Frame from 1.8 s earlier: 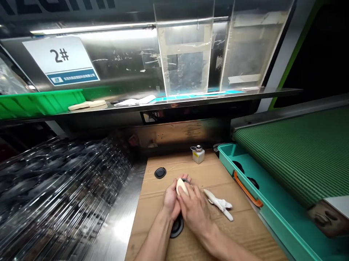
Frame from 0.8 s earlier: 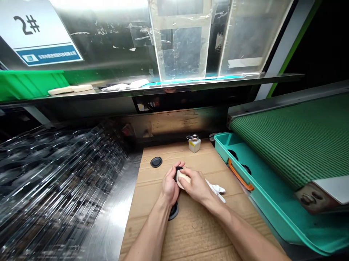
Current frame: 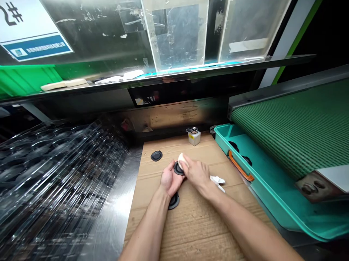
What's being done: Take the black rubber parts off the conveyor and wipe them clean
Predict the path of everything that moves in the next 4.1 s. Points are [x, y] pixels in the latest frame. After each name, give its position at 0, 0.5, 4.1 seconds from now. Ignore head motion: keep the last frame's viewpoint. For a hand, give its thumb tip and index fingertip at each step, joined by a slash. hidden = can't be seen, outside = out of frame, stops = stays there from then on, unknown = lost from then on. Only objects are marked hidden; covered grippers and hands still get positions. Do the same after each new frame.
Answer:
cream half-round sponge: [183, 160] [207, 158] [201, 153]
white rolled cloth: [218, 182] [215, 190] hidden
black round rubber cap: [179, 168] [168, 164] [145, 206]
left hand: [176, 161]/[182, 159] [160, 157]/[168, 158] unknown
right hand: [181, 165]/[183, 157] [198, 171]/[204, 169] [194, 157]/[194, 150]

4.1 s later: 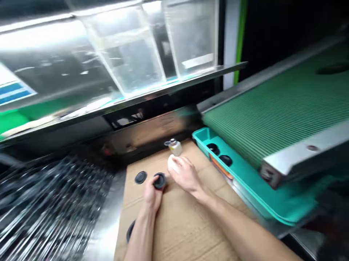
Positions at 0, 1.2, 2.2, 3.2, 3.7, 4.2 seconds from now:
cream half-round sponge: [173, 164] [154, 180] [165, 174] [194, 161] stops
white rolled cloth: hidden [189, 182] [189, 182] [177, 174] [163, 184] [168, 184]
black round rubber cap: hidden [154, 186] [161, 184] [153, 187] [164, 192] [167, 192]
right hand: [170, 169]/[170, 161] [160, 192]/[153, 183] [166, 180]/[167, 174] [177, 174]/[178, 175] [165, 183]/[163, 184] [166, 185]/[168, 189]

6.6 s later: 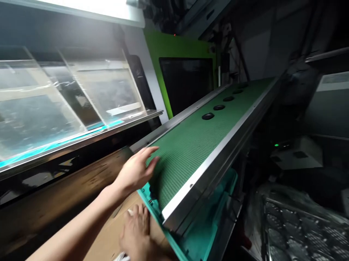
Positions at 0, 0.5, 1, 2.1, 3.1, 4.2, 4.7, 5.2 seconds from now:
cream half-round sponge: [130, 212] hidden hidden outside hidden outside stops
white rolled cloth: [122, 257] [122, 257] [122, 257] [122, 257] outside outside outside outside
black round rubber cap: [208, 116] [210, 111] [104, 212] outside outside outside outside outside
left hand: [157, 161]/[157, 150] [212, 114]/[206, 109] [115, 202]/[113, 196] outside outside outside outside unknown

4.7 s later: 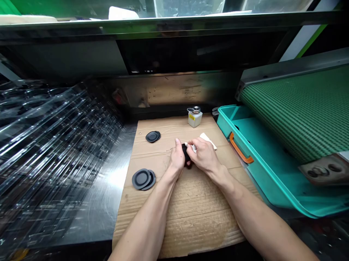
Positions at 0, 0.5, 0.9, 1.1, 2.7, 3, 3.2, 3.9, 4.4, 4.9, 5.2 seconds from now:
cream half-round sponge: [208, 140] [208, 140] [208, 140] [208, 140] [224, 135] [224, 134] [224, 134] [224, 131] [201, 135] [184, 141] [184, 135]
white rolled cloth: [190, 146] [192, 147] [204, 141] [215, 138] [222, 147] stops
black round rubber cap: [186, 153] [181, 150] [178, 148] [179, 145] [142, 179] stops
black round rubber cap: [247, 145] [247, 145] [247, 145] [247, 145] [247, 145] [247, 145] [239, 139] [212, 117] [175, 144] [182, 140] [176, 144]
right hand: [189, 146]/[187, 147] [190, 145]/[188, 146] [203, 136]/[202, 138] [211, 136]/[211, 134] [202, 141]/[202, 139] unknown

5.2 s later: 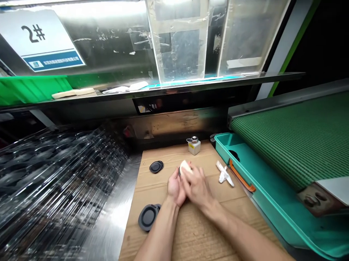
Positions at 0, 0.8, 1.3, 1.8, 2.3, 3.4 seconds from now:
cream half-round sponge: [185, 169] [190, 172] [193, 168] [199, 163] [197, 171] hidden
black round rubber cap: [180, 172] [183, 170] [185, 172] [183, 169] [183, 172] [189, 169]
left hand: [181, 167]/[187, 162] [182, 166]/[185, 160] [182, 166]/[186, 161] [179, 164]/[185, 161] [176, 169]/[191, 170] [190, 171]/[191, 164]
right hand: [187, 175]/[183, 166] [187, 177]/[189, 165] [192, 172]/[191, 166] [198, 166]/[198, 160] [195, 171]/[195, 168] [194, 174]/[194, 170]

